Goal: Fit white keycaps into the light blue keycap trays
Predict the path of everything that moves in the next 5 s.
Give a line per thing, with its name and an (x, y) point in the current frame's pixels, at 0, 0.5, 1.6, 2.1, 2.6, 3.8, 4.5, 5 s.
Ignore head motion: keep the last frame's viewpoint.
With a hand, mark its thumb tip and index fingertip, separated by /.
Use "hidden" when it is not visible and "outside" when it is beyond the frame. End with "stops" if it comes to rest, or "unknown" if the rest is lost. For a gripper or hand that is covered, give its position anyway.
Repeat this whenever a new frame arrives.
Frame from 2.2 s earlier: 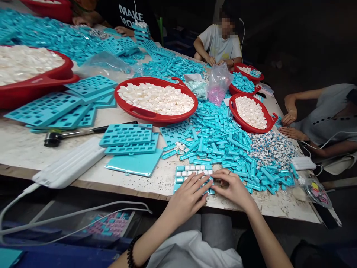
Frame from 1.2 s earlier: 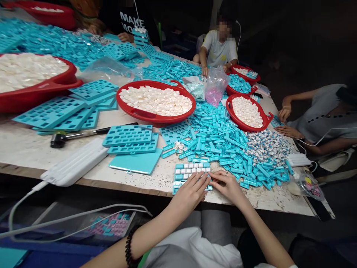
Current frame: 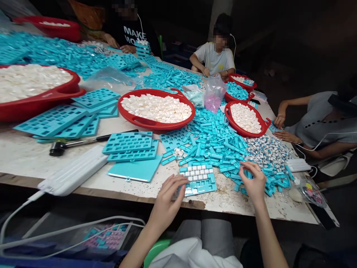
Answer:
small white keycap: (241, 165) (187, 184) hidden hidden hidden hidden hidden hidden
left hand: (184, 186)/(190, 184) (173, 177)/(181, 175) (176, 178)/(179, 172) (176, 178)/(180, 171) (167, 164)/(173, 161) (184, 188)/(189, 182) (180, 190)/(187, 184) (180, 191)/(188, 184)
right hand: (242, 167)/(240, 163) (190, 187)/(185, 183) outside unknown

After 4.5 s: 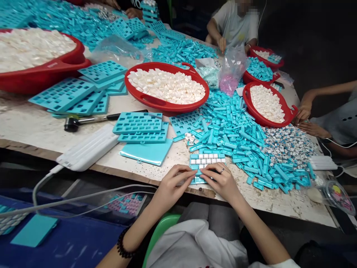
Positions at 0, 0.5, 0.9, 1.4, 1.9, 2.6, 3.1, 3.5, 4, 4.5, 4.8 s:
left hand: (191, 177)/(198, 173) (191, 178)/(200, 173) (191, 178)/(200, 173) (191, 180)/(201, 173) (192, 177)/(197, 172) (192, 178)/(197, 173) (193, 184)/(199, 176) (193, 185)/(199, 175) (195, 179)/(202, 171) (202, 169)/(212, 162) (201, 168)/(212, 162)
right hand: (203, 177)/(200, 172) (205, 178)/(197, 170) (208, 179)/(198, 170) (209, 180)/(199, 170) (207, 179)/(199, 169) (207, 178)/(198, 170) (208, 181)/(198, 171) (208, 182)/(198, 171) (269, 163)/(265, 156) (293, 148)/(292, 147) (287, 154)/(287, 150)

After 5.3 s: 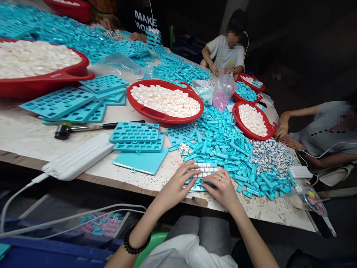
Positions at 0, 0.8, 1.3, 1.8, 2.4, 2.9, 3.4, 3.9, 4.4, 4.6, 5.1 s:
small white keycap: hidden hidden hidden hidden (190, 151) (199, 156) (213, 178) (208, 179) (209, 177) (205, 178) hidden
left hand: (197, 179)/(204, 173) (196, 179)/(204, 172) (196, 178)/(204, 172) (196, 177)/(202, 171) (189, 153)/(193, 150) (202, 161)/(198, 156) (213, 178)/(196, 178) (209, 183)/(199, 184) (192, 184)/(195, 182) (197, 188)/(203, 179) (197, 191)/(206, 179)
right hand: (203, 184)/(202, 182) (203, 183)/(201, 181) (203, 182)/(201, 181) (208, 182)/(210, 186) (219, 179)/(226, 196) (215, 180)/(221, 193) (210, 186)/(212, 185) (211, 185)/(211, 182) (212, 181)/(210, 176) (207, 183)/(205, 178) (205, 183)/(202, 180)

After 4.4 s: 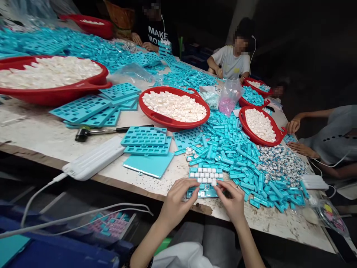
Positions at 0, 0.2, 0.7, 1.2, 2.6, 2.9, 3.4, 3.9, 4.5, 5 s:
small white keycap: hidden hidden hidden hidden hidden hidden hidden (273, 165) (271, 168) (211, 183)
left hand: (197, 189)/(200, 187) (201, 194)/(208, 186) (202, 197)/(211, 185) (204, 197)/(212, 188) (202, 198)/(213, 188) (202, 198)/(215, 189) (200, 195)/(211, 187) (200, 193)/(210, 184) (199, 192)/(210, 186) (201, 192)/(200, 189)
right hand: (217, 188)/(215, 183) (212, 189)/(210, 184) (210, 189)/(207, 186) (210, 189)/(208, 188) (232, 186)/(228, 183) (274, 177)/(271, 175) (275, 167)/(273, 164) (274, 166)/(273, 164) (273, 167)/(274, 166) (215, 186)/(208, 182)

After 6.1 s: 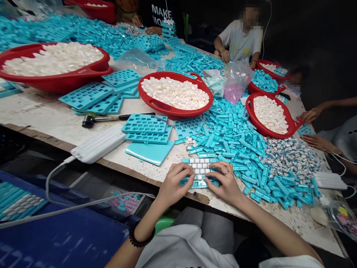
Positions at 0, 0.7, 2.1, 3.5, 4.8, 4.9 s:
left hand: (193, 174)/(193, 179) (188, 161)/(189, 165) (210, 172)/(212, 164) (206, 174)/(208, 160) (206, 175)/(211, 157) (206, 175)/(212, 156)
right hand: (207, 179)/(206, 177) (206, 179)/(206, 177) (212, 177)/(209, 169) (207, 179)/(206, 176) (206, 177)/(216, 178) (206, 177)/(216, 179)

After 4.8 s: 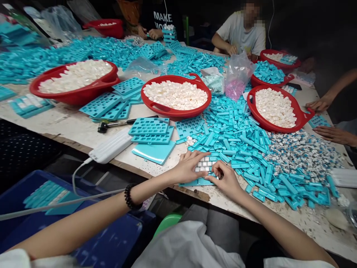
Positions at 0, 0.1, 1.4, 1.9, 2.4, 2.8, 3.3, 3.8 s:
small white keycap: hidden hidden hidden (270, 148) (246, 142) (209, 175) hidden hidden
left hand: (206, 173)/(211, 155) (206, 173)/(211, 154) (206, 171)/(210, 152) (206, 168)/(209, 155) (203, 167)/(208, 156) stops
right hand: (205, 175)/(215, 176) (205, 175)/(215, 176) (263, 148)/(262, 148) (271, 150)/(271, 149) (249, 147)/(245, 143) (213, 178)/(208, 177) (212, 174)/(210, 171) (213, 176)/(208, 173)

